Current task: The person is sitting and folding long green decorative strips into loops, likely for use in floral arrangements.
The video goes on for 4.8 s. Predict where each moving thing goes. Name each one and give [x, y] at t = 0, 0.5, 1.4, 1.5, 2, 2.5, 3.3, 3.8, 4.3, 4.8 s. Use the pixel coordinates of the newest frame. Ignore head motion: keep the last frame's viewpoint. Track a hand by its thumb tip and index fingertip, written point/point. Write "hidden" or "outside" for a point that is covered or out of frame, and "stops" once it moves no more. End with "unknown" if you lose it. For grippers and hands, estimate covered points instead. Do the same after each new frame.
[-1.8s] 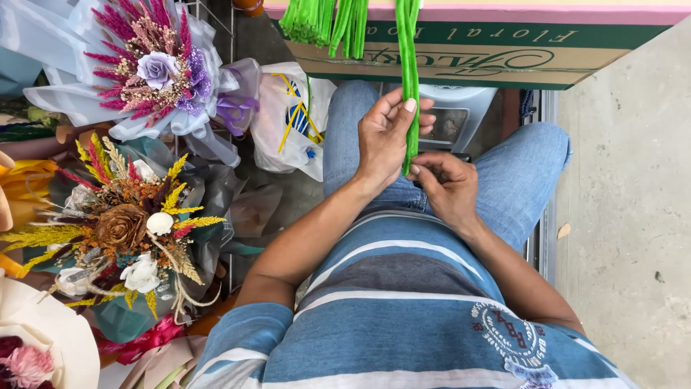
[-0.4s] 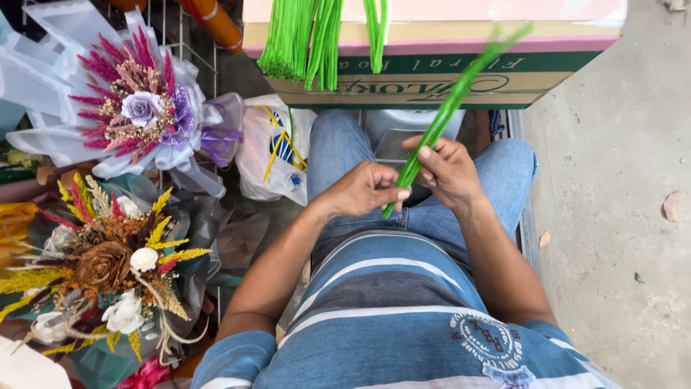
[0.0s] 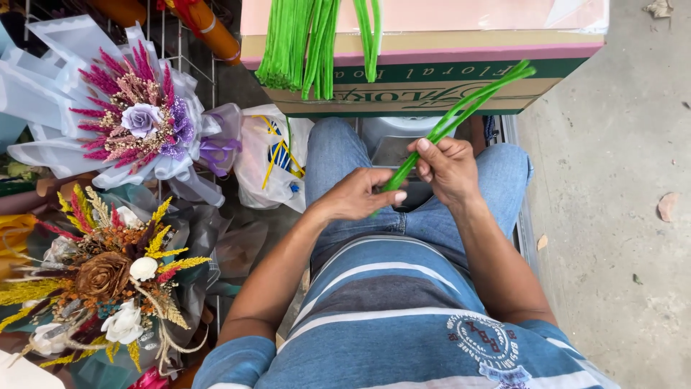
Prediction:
bunch of green pipe-cleaner strips: [443, 126] [439, 146] [402, 126] [428, 135] [417, 146] [411, 148] [366, 105] [397, 99] [424, 93] [412, 109]
left hand: [406, 193]/[402, 195] [398, 184]/[401, 199] [386, 173]/[394, 186] [394, 174]/[400, 186] [397, 159]/[401, 167] [406, 106]/[421, 116] [342, 45]/[370, 57] [326, 40]/[368, 31] [412, 116]/[417, 108] [408, 114]/[410, 110]
right hand: [420, 140]/[412, 144] [471, 104]/[458, 113] [500, 116]/[469, 119] [450, 130]/[424, 129] [418, 124]/[402, 137] [408, 128]/[397, 147] [402, 175]/[396, 192] [418, 171]/[410, 190] [413, 161]/[399, 179] [392, 163]/[386, 176]

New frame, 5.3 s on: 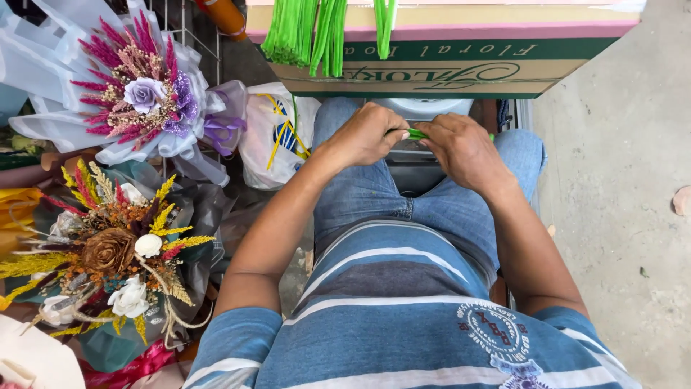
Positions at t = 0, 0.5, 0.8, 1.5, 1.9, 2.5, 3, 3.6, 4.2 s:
bunch of green pipe-cleaner strips: [416, 134] [412, 141] [421, 125] [418, 119] [410, 139] [411, 133] [411, 130] [397, 119] [393, 133]
left hand: [403, 132]/[405, 140] [403, 138]/[401, 151] [409, 138]/[414, 142] [410, 133]/[414, 137] [388, 143]/[388, 152] [406, 140]/[413, 139] [387, 128]/[396, 129] [389, 95]/[390, 91] [392, 97]/[390, 92]
right hand: [419, 138]/[416, 131] [420, 143]/[426, 154] [431, 121]/[420, 119] [427, 114]/[414, 114] [424, 141]/[420, 136] [413, 136]/[409, 133] [430, 144]/[426, 137] [395, 144]/[392, 139] [386, 147]/[383, 156]

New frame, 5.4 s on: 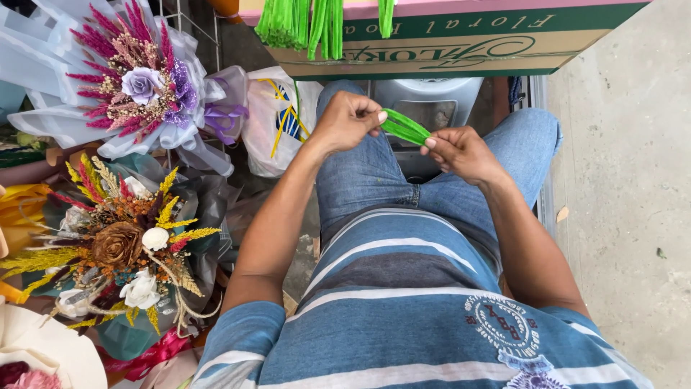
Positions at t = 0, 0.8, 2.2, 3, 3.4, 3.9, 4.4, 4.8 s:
bunch of green pipe-cleaner strips: [405, 126] [405, 122] [410, 139] [390, 124] [390, 117] [374, 124] [398, 137] [400, 146]
left hand: [382, 116]/[386, 116] [392, 124]/[397, 125] [406, 120]/[405, 113] [362, 92]/[366, 93] [373, 95]/[373, 96] [358, 87]/[356, 87] [399, 118]/[395, 116] [401, 121]/[401, 123]
right hand: [427, 140]/[425, 152] [398, 129]/[401, 113] [410, 134]/[409, 130] [401, 153]/[406, 149] [397, 157]/[404, 152] [377, 194]/[381, 188] [401, 161]/[404, 158] [406, 161]/[411, 157]

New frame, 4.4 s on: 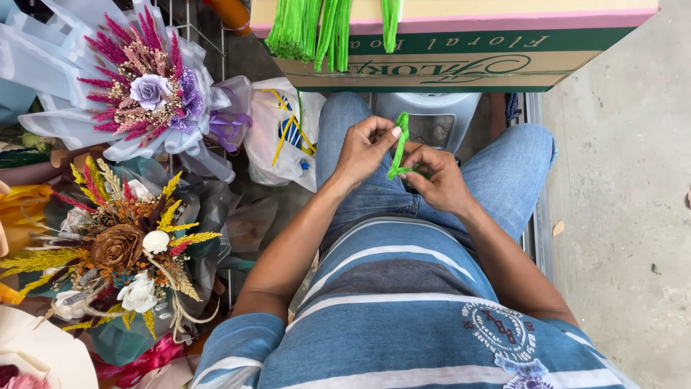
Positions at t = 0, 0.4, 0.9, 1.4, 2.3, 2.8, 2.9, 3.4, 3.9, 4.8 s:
bunch of green pipe-cleaner strips: [399, 149] [401, 158] [414, 167] [414, 149] [441, 135] [421, 137] [420, 138] [429, 136] [423, 141] [427, 142]
left hand: [400, 131]/[397, 129] [403, 134]/[403, 136] [414, 158]/[419, 156] [404, 159]/[415, 146] [426, 156]/[427, 135] [414, 140]/[419, 136] [411, 142]/[418, 140] [415, 147]/[426, 143] [408, 145]/[417, 145] [415, 144]/[426, 145]
right hand: [402, 172]/[405, 169] [407, 172]/[411, 168] [418, 158]/[410, 160] [482, 128]/[481, 97] [451, 125]/[448, 133] [432, 140]/[431, 141] [430, 145]/[426, 140] [429, 133]/[429, 154] [422, 147]/[427, 127] [427, 145]/[424, 147]

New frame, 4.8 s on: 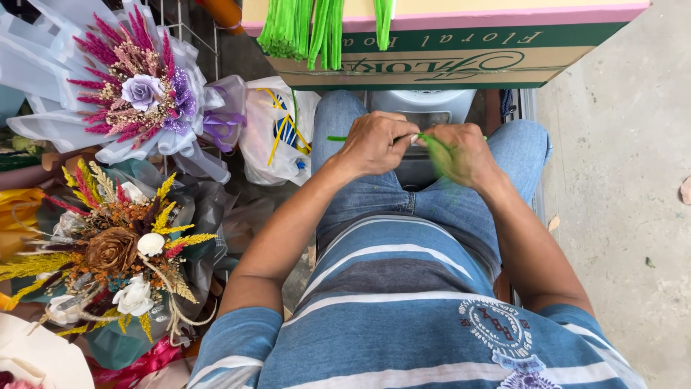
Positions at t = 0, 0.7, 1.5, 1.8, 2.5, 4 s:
bunch of green pipe-cleaner strips: [422, 137] [417, 136] [413, 157] [410, 160] [404, 160] [407, 135]
left hand: [410, 140]/[421, 141] [406, 137]/[419, 139] [410, 134]/[412, 137] [413, 132]/[415, 140] [419, 145]/[419, 141] [401, 147]/[415, 163]
right hand: [422, 140]/[420, 143] [419, 133]/[420, 133] [421, 129]/[419, 130] [419, 126]/[420, 127] [417, 126]/[418, 129] [416, 117]/[411, 118]

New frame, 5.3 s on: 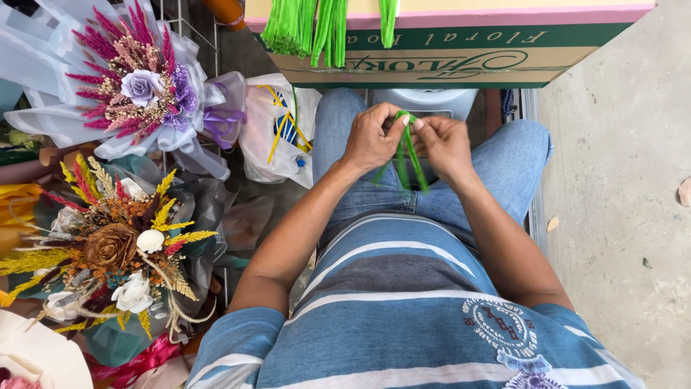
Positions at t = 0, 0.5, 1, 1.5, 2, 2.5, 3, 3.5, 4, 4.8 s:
bunch of green pipe-cleaner strips: [405, 146] [410, 139] [400, 124] [395, 146] [400, 128] [405, 146] [406, 147] [443, 123] [447, 126] [410, 153]
left hand: [404, 118]/[403, 117] [402, 115]/[407, 117] [396, 109]/[400, 102] [401, 108]/[403, 99] [399, 110]/[399, 104] [390, 143]/[394, 142] [392, 149]/[393, 147] [400, 136]/[402, 132] [403, 141]/[406, 141] [380, 139]/[386, 137]
right hand: [417, 119]/[411, 128] [413, 119]/[403, 125] [403, 128]/[394, 141] [404, 133]/[393, 142] [404, 131]/[396, 146] [414, 145]/[418, 161] [415, 140]/[417, 151] [400, 141]/[400, 146] [410, 135]/[409, 135] [469, 125]/[473, 110]

